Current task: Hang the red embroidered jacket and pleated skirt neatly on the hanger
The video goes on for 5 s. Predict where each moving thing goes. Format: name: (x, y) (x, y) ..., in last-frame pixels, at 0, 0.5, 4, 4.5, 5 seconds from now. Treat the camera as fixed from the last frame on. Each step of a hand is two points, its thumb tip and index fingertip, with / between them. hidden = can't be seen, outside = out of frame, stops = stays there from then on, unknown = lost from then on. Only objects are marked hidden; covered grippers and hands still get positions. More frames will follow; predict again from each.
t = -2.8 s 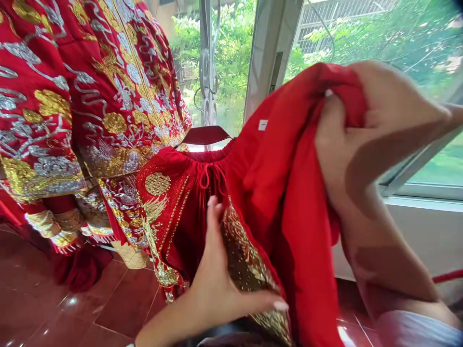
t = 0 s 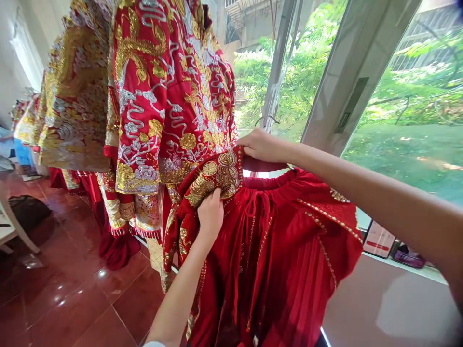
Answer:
red jacket with gold embroidery: (201, 198) (220, 228) (244, 199) (293, 207) (259, 221)
left hand: (222, 204)/(225, 197) (242, 174)/(231, 166) (302, 150)/(299, 149) (317, 187)/(335, 177) (310, 215)/(316, 204)
right hand: (242, 148)/(241, 157) (236, 159)/(235, 161) (368, 166)/(374, 170) (425, 156)/(426, 145) (305, 243)/(291, 226)

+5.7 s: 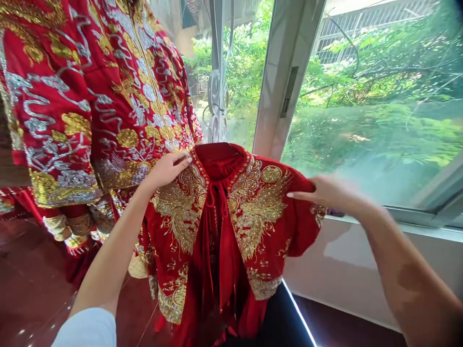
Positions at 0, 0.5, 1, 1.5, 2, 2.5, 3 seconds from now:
red jacket with gold embroidery: (224, 222) (227, 218) (222, 224) (223, 226) (219, 214) (222, 208) (224, 203)
left hand: (193, 160)/(191, 166) (193, 140)/(189, 150) (209, 206)/(191, 188) (229, 250)/(227, 260) (207, 252)/(209, 254) unknown
right hand: (287, 188)/(305, 194) (238, 143)/(241, 155) (228, 203)/(235, 184) (250, 264)/(282, 221) (229, 231)/(246, 209) (208, 218)/(215, 199) (256, 273)/(265, 267)

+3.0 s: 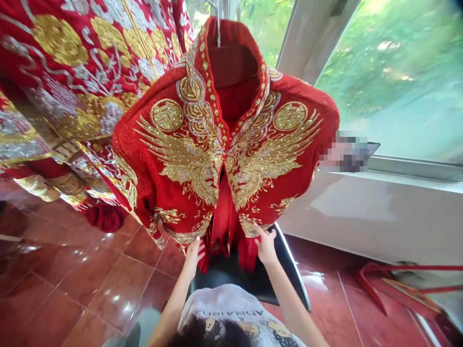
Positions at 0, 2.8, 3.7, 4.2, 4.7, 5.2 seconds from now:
left hand: (198, 236)/(201, 239) (222, 244)/(215, 235) (220, 242)/(214, 240) (219, 242)/(213, 245) (219, 243)/(214, 244) (215, 239)/(211, 239)
right hand: (255, 225)/(263, 219) (227, 243)/(231, 241) (218, 239)/(221, 246) (218, 241)/(221, 247) (221, 241)/(222, 246) (222, 212)/(224, 216)

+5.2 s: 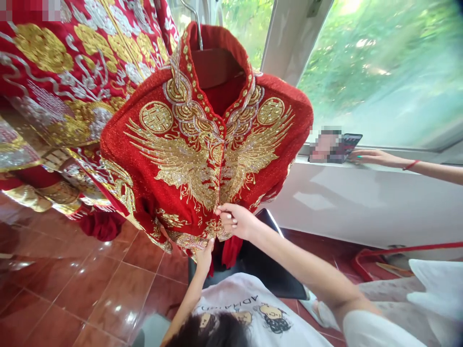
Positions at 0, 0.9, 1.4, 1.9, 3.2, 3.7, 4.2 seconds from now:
red jacket with gold embroidery: (213, 159) (211, 158) (221, 163) (209, 171) (214, 179) (218, 181) (215, 176)
dark red hanger: (214, 67) (214, 67) (205, 69) (202, 69) stops
left hand: (213, 237)/(209, 237) (140, 162)/(149, 141) (158, 128)/(128, 109) (130, 135)/(140, 128) (174, 97)/(154, 83) stops
right hand: (218, 209)/(219, 213) (291, 108)/(295, 92) (316, 92)/(283, 106) (312, 110)/(320, 88) unknown

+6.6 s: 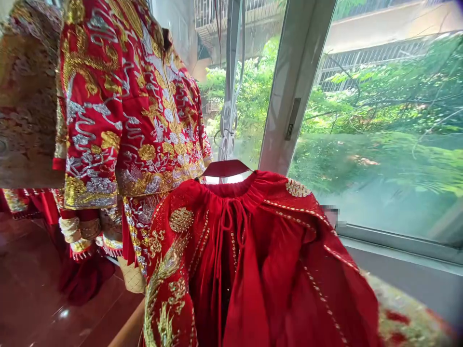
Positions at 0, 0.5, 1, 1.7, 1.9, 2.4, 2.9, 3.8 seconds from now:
red pleated skirt: (253, 270) (239, 264) (233, 259) stops

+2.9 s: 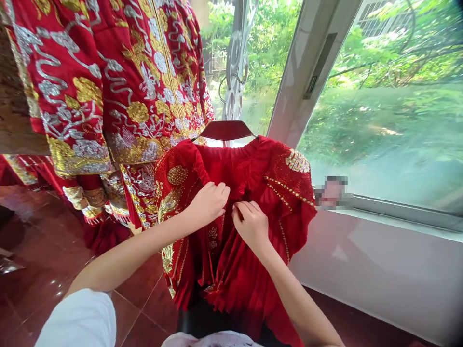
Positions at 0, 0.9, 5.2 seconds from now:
red pleated skirt: (231, 227) (231, 225) (227, 241)
left hand: (223, 205)/(223, 197) (188, 187)/(200, 182) (234, 156)/(228, 154)
right hand: (234, 206)/(230, 207) (248, 240)/(249, 250) (289, 157)/(291, 168)

